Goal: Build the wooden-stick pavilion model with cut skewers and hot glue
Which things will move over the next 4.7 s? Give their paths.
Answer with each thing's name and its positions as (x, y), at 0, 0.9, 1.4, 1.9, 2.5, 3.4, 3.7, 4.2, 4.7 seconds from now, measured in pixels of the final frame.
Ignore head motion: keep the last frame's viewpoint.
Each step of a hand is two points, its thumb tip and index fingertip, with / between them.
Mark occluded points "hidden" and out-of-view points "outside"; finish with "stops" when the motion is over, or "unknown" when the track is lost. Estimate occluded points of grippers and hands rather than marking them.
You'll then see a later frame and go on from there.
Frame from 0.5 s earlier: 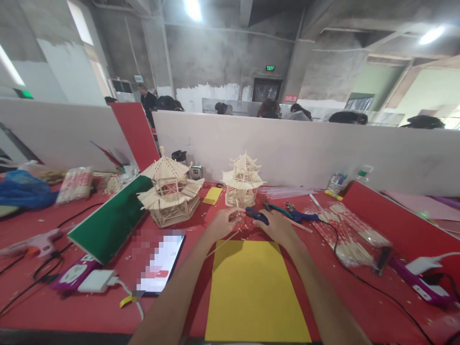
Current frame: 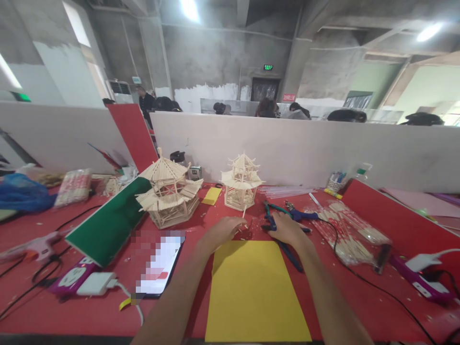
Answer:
blue-handled cutting pliers: (282, 240) (292, 227) stops
cut wooden skewer: (244, 214) (257, 224) (256, 233) (256, 234) hidden hidden (256, 232) stops
right hand: (270, 230)/(272, 220) (262, 221)/(254, 220) (257, 228)/(253, 232) (252, 225)/(248, 225) (247, 227)/(246, 229) (246, 224)/(243, 219) (247, 220)/(246, 213) stops

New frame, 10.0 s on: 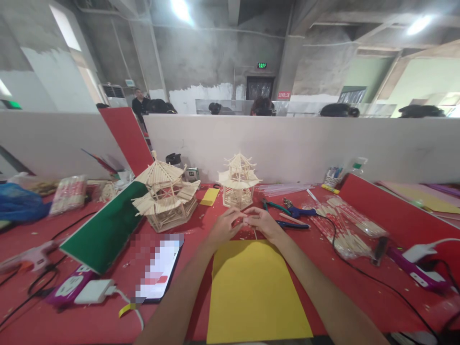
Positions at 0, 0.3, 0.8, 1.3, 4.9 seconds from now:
cut wooden skewer: (254, 233) (255, 233) (255, 232) (254, 233) (250, 224)
right hand: (245, 221)/(245, 215) (245, 220)/(246, 214) (245, 220)/(245, 214) (247, 217)/(247, 213) (254, 230)/(254, 231)

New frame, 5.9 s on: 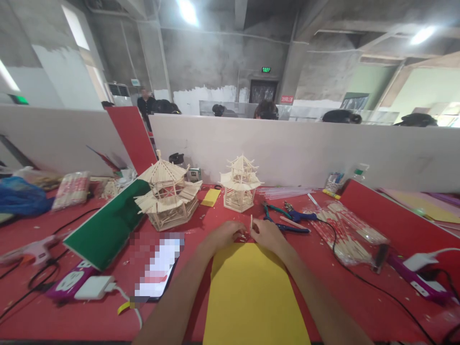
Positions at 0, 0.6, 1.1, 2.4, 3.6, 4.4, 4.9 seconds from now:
cut wooden skewer: (252, 223) (252, 217) stops
right hand: (253, 229)/(253, 231) (247, 225)/(247, 225) (246, 222)/(246, 222) (248, 220)/(247, 220) (249, 220)/(248, 216) (248, 222)/(247, 220) (248, 222)/(247, 221)

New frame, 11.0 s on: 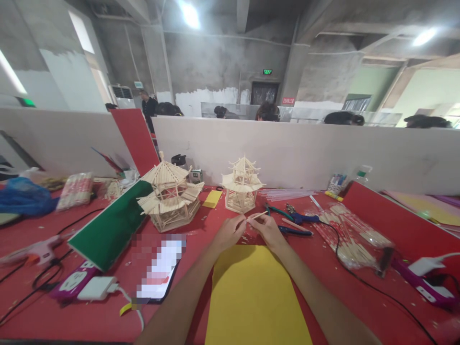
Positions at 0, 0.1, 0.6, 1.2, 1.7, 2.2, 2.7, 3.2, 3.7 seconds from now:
blue-handled cutting pliers: (293, 231) (293, 231) (293, 231) (293, 231) (283, 242) (274, 227) (257, 230) stops
cut wooden skewer: (256, 217) (256, 216) (255, 217) (249, 211) (241, 208) stops
left hand: (246, 222)/(244, 230) (246, 222)/(244, 230) (246, 223)/(243, 230) (239, 217)/(239, 225) (238, 216)/(237, 225) (235, 212)/(235, 222) (234, 212)/(236, 220) stops
right hand: (250, 221)/(249, 219) (250, 221)/(249, 219) (250, 220)/(249, 219) (254, 222)/(252, 220) (274, 245)/(281, 225) (267, 230)/(270, 225) (251, 227)/(248, 224) (251, 225)/(248, 229) (251, 224)/(249, 231)

